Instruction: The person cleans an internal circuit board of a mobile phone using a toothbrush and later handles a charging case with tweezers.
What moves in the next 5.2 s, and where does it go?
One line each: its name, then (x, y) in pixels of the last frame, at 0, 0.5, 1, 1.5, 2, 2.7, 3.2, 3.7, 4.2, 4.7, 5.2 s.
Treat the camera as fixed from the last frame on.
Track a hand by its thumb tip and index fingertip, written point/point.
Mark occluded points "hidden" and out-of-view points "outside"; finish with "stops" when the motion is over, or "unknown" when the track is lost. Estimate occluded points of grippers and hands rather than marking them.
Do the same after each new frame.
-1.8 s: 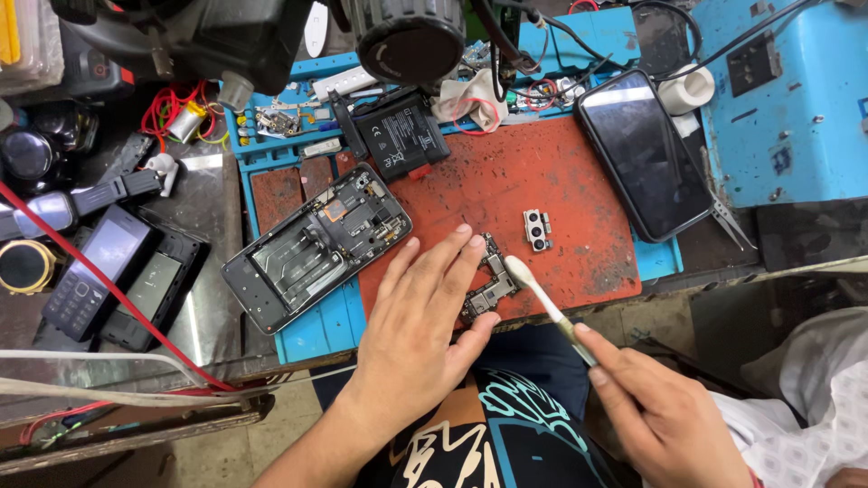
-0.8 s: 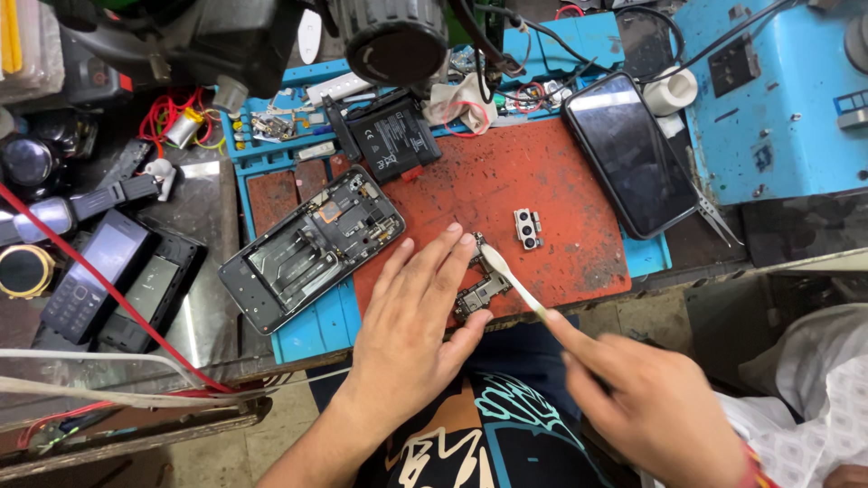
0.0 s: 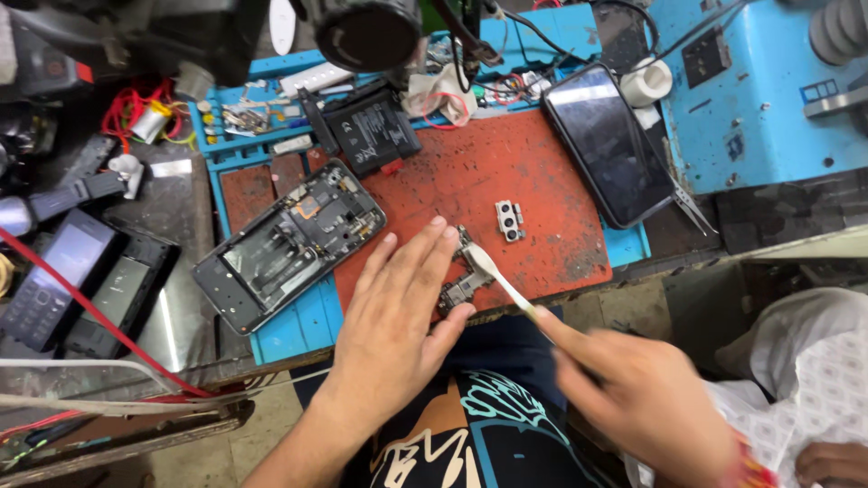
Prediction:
white toothbrush: (532, 312) (554, 293) (544, 305) (529, 316) (535, 321) (532, 327) (530, 322) (544, 338) (535, 326) (548, 329) (541, 326)
phone circuit board: (465, 275) (470, 270) (463, 273) (464, 280) (471, 277) (469, 282) (468, 289) (468, 283) (462, 273) (488, 289) (463, 268)
left hand: (469, 313)/(449, 232) (456, 308)/(460, 234) (480, 319)/(448, 215) (480, 322)/(464, 221) (472, 321)/(471, 233) (490, 318)/(459, 230) (490, 322)/(461, 231) (489, 319)/(460, 229) (467, 328)/(472, 239) (479, 327)/(466, 241) (486, 316)/(430, 247)
right hand: (564, 368)/(541, 309) (587, 347)/(567, 295) (573, 352)/(548, 297) (547, 358)/(533, 301) (566, 374)/(550, 314) (549, 381)/(535, 316) (546, 375)/(534, 313) (563, 382)/(543, 325) (555, 377)/(546, 319) (569, 385)/(563, 327) (561, 386)/(554, 325)

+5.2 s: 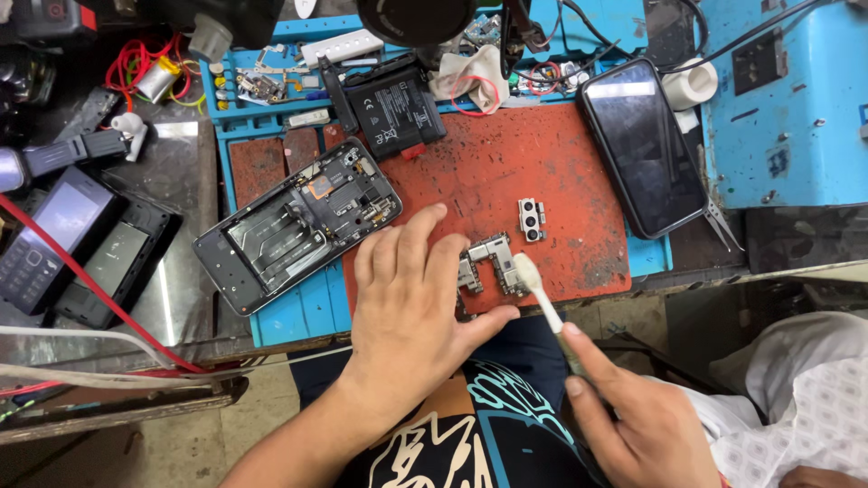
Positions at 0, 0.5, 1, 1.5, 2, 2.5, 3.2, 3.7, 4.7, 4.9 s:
white toothbrush: (559, 329) (550, 335) (536, 326) (538, 330) (532, 317) (551, 334) (553, 334) (544, 323) (511, 315) (522, 326)
left hand: (508, 315)/(459, 239) (514, 313)/(479, 231) (514, 314)/(481, 233) (514, 315)/(480, 232) (515, 314)/(479, 231) (513, 316)/(479, 232) (516, 316)/(480, 232) (514, 313)/(478, 231) (490, 326)/(489, 225) (492, 323)/(491, 224)
right hand: (574, 391)/(573, 329) (566, 391)/(550, 322) (557, 386)/(543, 315) (549, 384)/(543, 317) (547, 372)/(542, 309) (562, 382)/(548, 316) (571, 387)/(557, 320) (563, 381)/(551, 310) (528, 371)/(517, 307) (533, 381)/(521, 309)

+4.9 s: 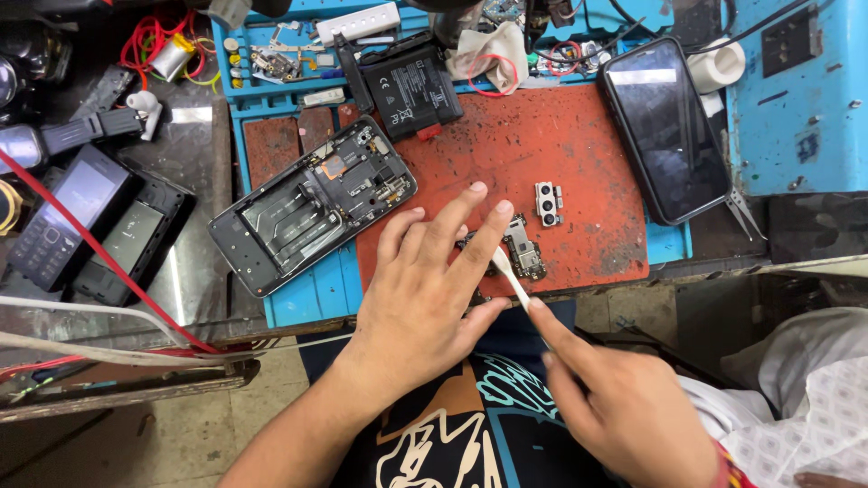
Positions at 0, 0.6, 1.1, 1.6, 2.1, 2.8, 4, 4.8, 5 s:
white toothbrush: (533, 313) (543, 328) (521, 322) (554, 302) (537, 343) (531, 346) (540, 304) (529, 281) (505, 317)
phone circuit board: (513, 245) (485, 236) (491, 244) (493, 249) (490, 253) (491, 256) (486, 263) (478, 268) (481, 269)
left hand: (502, 310)/(506, 207) (512, 322)/(498, 208) (500, 313)/(479, 199) (495, 312)/(489, 197) (520, 316)/(482, 187) (511, 313)/(491, 192) (517, 312)/(485, 196) (484, 316)/(495, 211) (480, 322)/(492, 211)
right hand: (543, 370)/(532, 296) (564, 389)/(547, 323) (542, 372)/(515, 303) (575, 358)/(565, 303) (564, 400)/(541, 334) (550, 397)/(529, 326) (552, 354)/(542, 289) (542, 335)/(530, 263) (527, 377)/(506, 304)

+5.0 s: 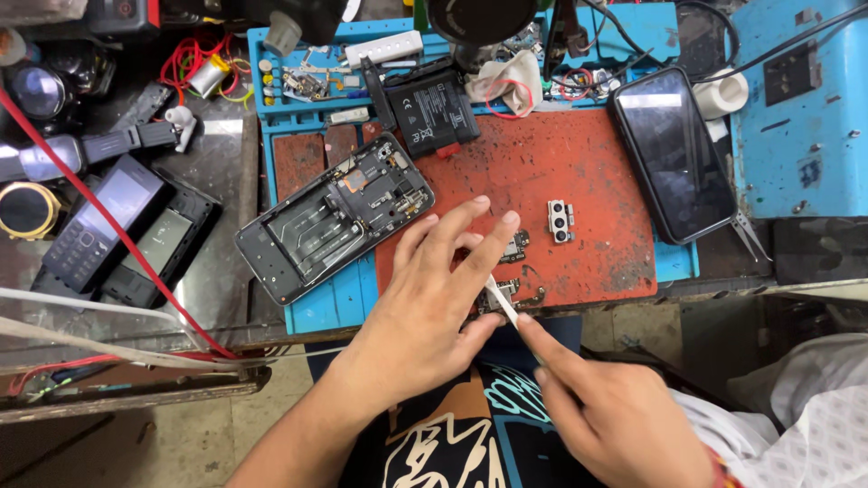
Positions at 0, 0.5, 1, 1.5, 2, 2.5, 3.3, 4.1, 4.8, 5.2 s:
white toothbrush: (519, 324) (516, 311) (557, 334) (534, 332) (545, 339) (570, 309) (575, 204) (551, 328) (539, 305) (533, 330)
phone circuit board: (499, 275) (502, 276) (504, 269) (507, 264) (507, 262) (496, 261) (498, 271) (487, 261) stops
left hand: (496, 327)/(513, 219) (497, 318)/(514, 219) (517, 321)/(508, 217) (517, 324)/(514, 219) (514, 323)/(514, 220) (513, 313)/(515, 221) (516, 318)/(511, 226) (505, 313)/(495, 217) (502, 301)/(479, 197) (504, 299)/(475, 196)
right hand: (540, 383)/(521, 311) (538, 371)/(519, 298) (575, 391)/(563, 324) (558, 389)/(533, 318) (566, 388)/(539, 327) (576, 360)/(589, 298) (581, 282)/(592, 201) (559, 383)/(557, 324) (545, 357)/(531, 283) (543, 386)/(528, 310)

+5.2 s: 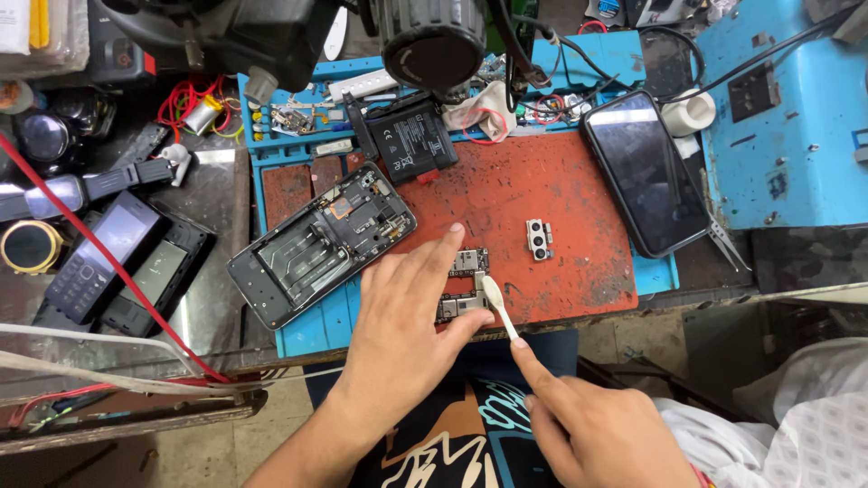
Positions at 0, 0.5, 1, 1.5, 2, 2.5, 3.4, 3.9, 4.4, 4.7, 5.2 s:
white toothbrush: (521, 350) (510, 340) (506, 328) (518, 362) (515, 363) (511, 332) (529, 364) (527, 356) (512, 321) (512, 327) (536, 367)
left hand: (488, 321)/(454, 225) (486, 320)/(458, 229) (487, 318)/(466, 235) (478, 317)/(474, 238) (477, 318)/(475, 240) (475, 318)/(473, 244) (476, 317)/(477, 248) stops
right hand: (533, 406)/(515, 331) (516, 405)/(507, 327) (509, 391)/(501, 315) (529, 434)/(517, 353) (526, 435)/(513, 350) (515, 392)/(506, 315) (544, 433)/(525, 357) (545, 420)/(523, 342) (513, 380)/(498, 298) (515, 386)/(502, 304) (559, 438)/(534, 360)

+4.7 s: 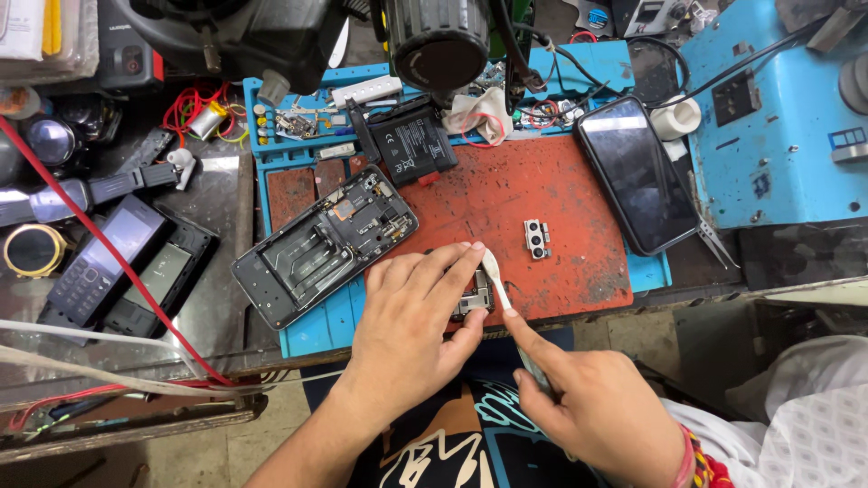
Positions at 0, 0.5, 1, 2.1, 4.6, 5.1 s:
white toothbrush: (514, 324) (537, 364) (623, 325) (514, 311) (544, 215) (544, 215)
left hand: (479, 317)/(479, 248) (476, 319)/(475, 249) (486, 317)/(469, 241) (487, 315)/(470, 240) (561, 443)/(554, 405) (541, 426)/(529, 359)
right hand: (519, 383)/(504, 303) (562, 434)/(536, 358) (625, 381)/(638, 301) (519, 352)/(514, 301) unknown

